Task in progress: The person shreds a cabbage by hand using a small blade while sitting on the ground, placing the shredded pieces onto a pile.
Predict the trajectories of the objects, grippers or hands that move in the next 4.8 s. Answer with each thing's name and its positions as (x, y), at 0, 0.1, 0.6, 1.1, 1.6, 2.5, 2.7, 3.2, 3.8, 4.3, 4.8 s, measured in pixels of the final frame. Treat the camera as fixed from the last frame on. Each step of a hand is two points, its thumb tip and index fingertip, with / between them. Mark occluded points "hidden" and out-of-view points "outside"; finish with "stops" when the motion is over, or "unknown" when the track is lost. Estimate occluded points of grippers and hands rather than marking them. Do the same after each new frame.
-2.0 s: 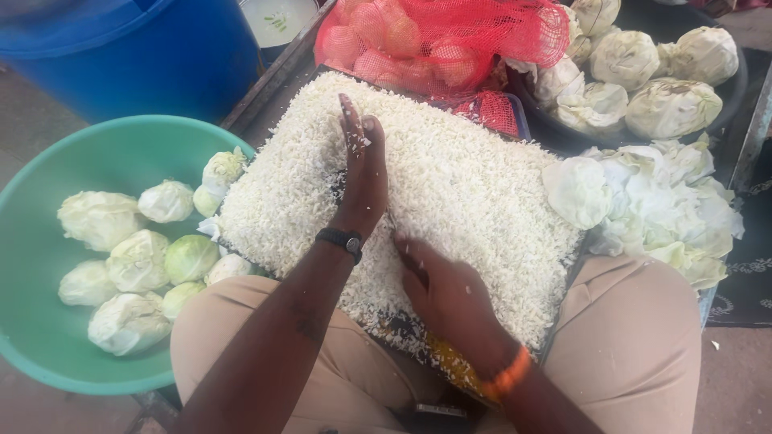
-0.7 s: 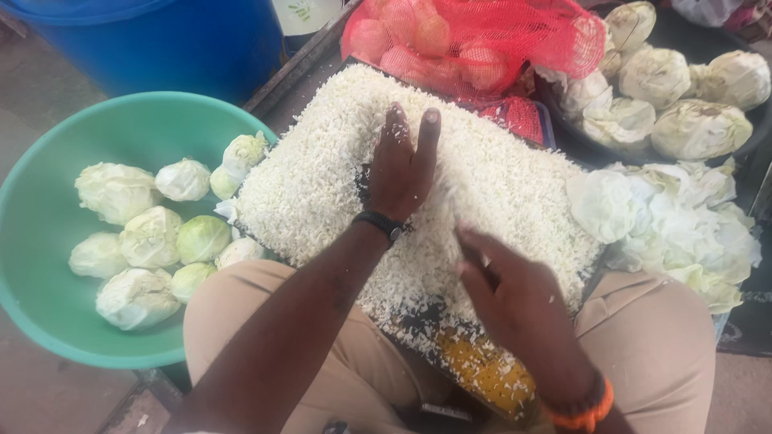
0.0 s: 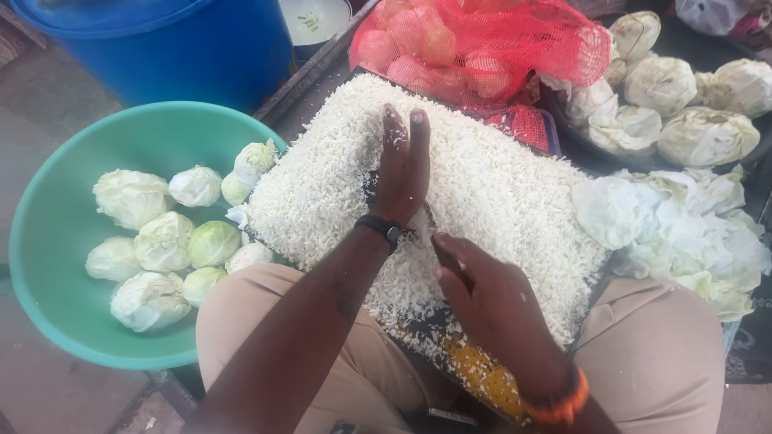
knife with dark handle: (433, 227) (421, 228) (553, 214) (549, 215) (454, 220) (435, 209) (504, 204) (480, 215) (441, 213) (431, 217) (507, 219)
pile of shredded cabbage: (432, 205) (432, 205) (423, 212) (415, 208) (428, 201) (428, 201) (424, 198) (426, 210) (416, 204) stops
left hand: (417, 119)/(387, 112) (414, 117)/(385, 109) (482, 132)/(467, 144) (501, 298)/(503, 287) (436, 142)/(395, 114) (416, 129)/(386, 112) (430, 301)/(461, 238) (445, 179)/(427, 152) (427, 127)/(389, 113) (416, 120)/(385, 109) (461, 115)/(440, 109)
right hand: (438, 273)/(438, 237) (432, 282)/(431, 243) (542, 268)/(555, 228) (544, 263)/(560, 225) (461, 267)/(465, 226) (447, 266)/(447, 232) (508, 272)/(509, 225) (490, 268)/(495, 235) (445, 257)/(443, 220) (434, 267)/(434, 234) (507, 284)/(511, 239)

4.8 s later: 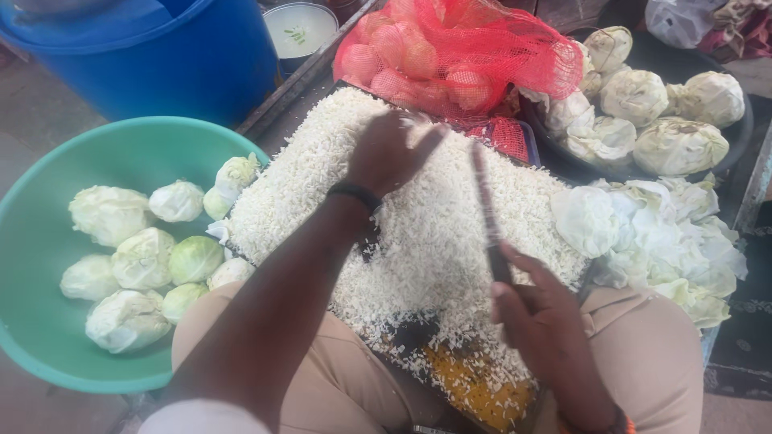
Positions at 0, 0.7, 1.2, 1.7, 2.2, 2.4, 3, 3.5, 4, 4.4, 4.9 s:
knife with dark handle: (491, 231) (452, 225) (416, 237) (403, 243) (486, 235) (452, 226) (427, 225) (405, 236) (504, 224) (480, 223) (425, 233)
left hand: (444, 132)/(424, 126) (426, 190)/(402, 157) (409, 150)/(369, 131) (400, 150)/(366, 126) (402, 146)/(395, 154) (405, 173)/(380, 147) (404, 144)/(367, 131) (380, 138)/(356, 128) (421, 327)/(448, 256) (441, 203)/(430, 180) (407, 140)/(370, 126)
right hand: (493, 296)/(496, 251) (456, 278)/(466, 240) (431, 269)/(430, 236) (415, 278)/(410, 246) (483, 277)/(493, 246) (453, 270)/(462, 235) (437, 276)/(438, 242) (421, 285)/(420, 253) (508, 274)/(512, 236) (482, 274)/(495, 238) (434, 274)/(434, 235)

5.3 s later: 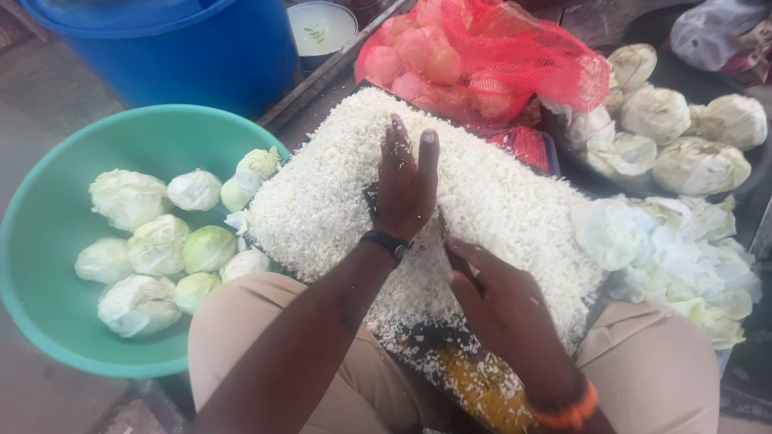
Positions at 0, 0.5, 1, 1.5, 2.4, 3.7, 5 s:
knife with dark handle: (444, 231) (430, 236) (528, 234) (514, 241) (541, 236) (556, 278) (536, 276)
pile of shredded cabbage: (427, 222) (427, 222) (427, 229) (438, 232) (438, 235) (449, 233) (423, 235)
left hand: (428, 139)/(389, 120) (424, 146)/(391, 117) (484, 230)/(475, 199) (424, 186)/(400, 147) (473, 199)/(461, 178) (498, 283)/(508, 235) (483, 265)/(470, 205)
right hand: (446, 276)/(447, 241) (443, 283)/(440, 243) (528, 283)/(539, 244) (511, 285)/(524, 251) (538, 283)/(551, 245) (558, 334)/(576, 293) (646, 337)/(672, 308)

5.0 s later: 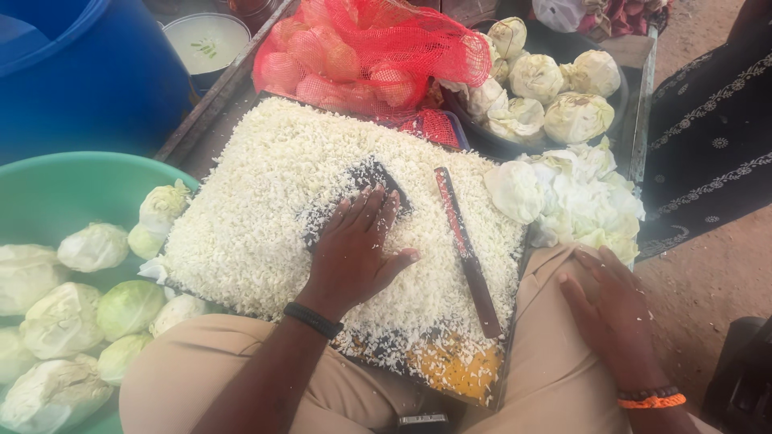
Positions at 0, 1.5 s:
pile of shredded cabbage: (350, 239) (380, 233)
left hand: (415, 253)/(390, 199) (464, 318)/(454, 243)
right hand: (565, 282)/(580, 251) (583, 271)/(594, 252)

